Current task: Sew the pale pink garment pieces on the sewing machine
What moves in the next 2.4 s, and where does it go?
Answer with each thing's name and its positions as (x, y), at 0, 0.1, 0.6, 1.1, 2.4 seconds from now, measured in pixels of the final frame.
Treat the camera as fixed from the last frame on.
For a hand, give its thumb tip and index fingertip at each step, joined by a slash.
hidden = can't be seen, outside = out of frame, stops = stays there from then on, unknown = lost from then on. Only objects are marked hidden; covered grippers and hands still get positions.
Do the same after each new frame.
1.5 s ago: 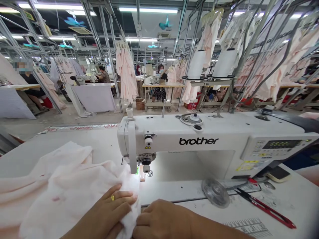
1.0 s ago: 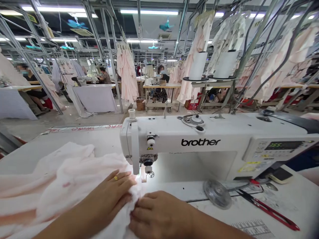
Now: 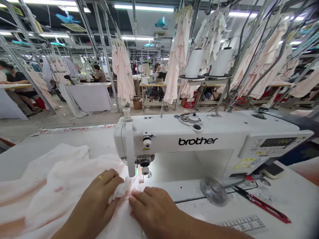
left hand: (113, 192)/(123, 186) (117, 194)/(127, 188) (119, 192)/(129, 186) (114, 212)/(132, 204) (126, 185)/(130, 191)
right hand: (130, 210)/(132, 204) (132, 207)/(131, 198) (138, 209)/(124, 207) (142, 223)/(143, 223) (139, 208)/(137, 207)

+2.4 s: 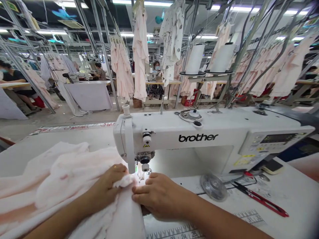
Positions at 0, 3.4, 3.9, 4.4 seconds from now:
large pale pink printed garment piece: (67, 178) hidden hidden (41, 221)

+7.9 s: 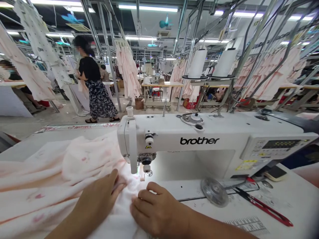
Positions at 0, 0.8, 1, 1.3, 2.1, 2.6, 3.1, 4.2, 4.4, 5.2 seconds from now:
large pale pink printed garment piece: (67, 178) (64, 177) (65, 173) (65, 168) (71, 175) (74, 178) (77, 178) (69, 181) (67, 178) (62, 176)
left hand: (118, 182)/(115, 185) (118, 188)/(134, 180) (117, 181)/(136, 177) (120, 170)/(130, 175) (124, 177)/(118, 189) (133, 182)/(127, 186) (127, 191)/(136, 190) (122, 197)/(138, 192) (123, 187)/(139, 182) (108, 190)/(123, 184)

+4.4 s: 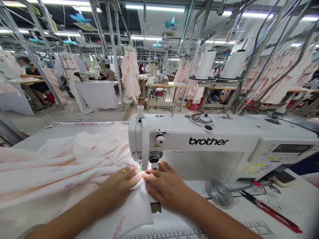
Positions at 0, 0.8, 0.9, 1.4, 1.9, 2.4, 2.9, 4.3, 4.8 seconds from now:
large pale pink printed garment piece: (77, 173) (73, 169) (74, 171) (81, 168) (76, 169) (81, 163) (81, 164) (81, 163) (76, 161)
left hand: (129, 184)/(145, 180) (116, 185)/(129, 181) (121, 189)/(132, 185) (132, 209)/(147, 196) (130, 190)/(143, 184) (134, 188)/(138, 195) (135, 185)/(141, 191) (132, 181)/(143, 177) (129, 176)/(141, 171)
right hand: (147, 187)/(141, 180) (146, 214)/(143, 208) (146, 220)/(145, 216) (149, 230)/(155, 225) (143, 228)/(146, 215) (146, 219)/(143, 213) (147, 211)/(148, 206) (142, 203)/(142, 179) (144, 193)/(144, 176)

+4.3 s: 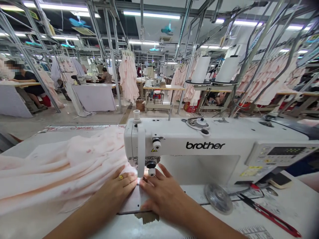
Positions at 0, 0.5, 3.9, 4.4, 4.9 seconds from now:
left hand: (129, 188)/(140, 183) (126, 182)/(139, 176) outside outside unknown
right hand: (139, 210)/(140, 185) (141, 200)/(142, 181) unknown

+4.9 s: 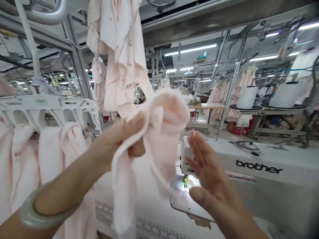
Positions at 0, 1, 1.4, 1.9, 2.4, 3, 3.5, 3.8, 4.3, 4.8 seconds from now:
small curved pale pink fabric piece: (150, 136) (142, 194) (153, 192) (154, 188) (159, 186) (161, 183) (161, 183) (161, 182) (159, 182) (157, 181)
left hand: (129, 113)/(137, 134) (121, 178)/(131, 182) (165, 162)/(168, 164) (173, 203)/(186, 198) (178, 192)/(189, 190) (179, 189)/(188, 190) (180, 188)/(189, 190) (178, 193)/(191, 200) (185, 191)/(185, 196) (181, 185)/(186, 187)
right hand: (190, 178)/(200, 135) outside (190, 207)/(186, 210) (190, 224)/(183, 207) (193, 223)/(189, 200) (195, 218)/(190, 200) (196, 210)/(191, 194) (196, 216)/(190, 201) (192, 197)/(191, 193) (189, 188)/(189, 190)

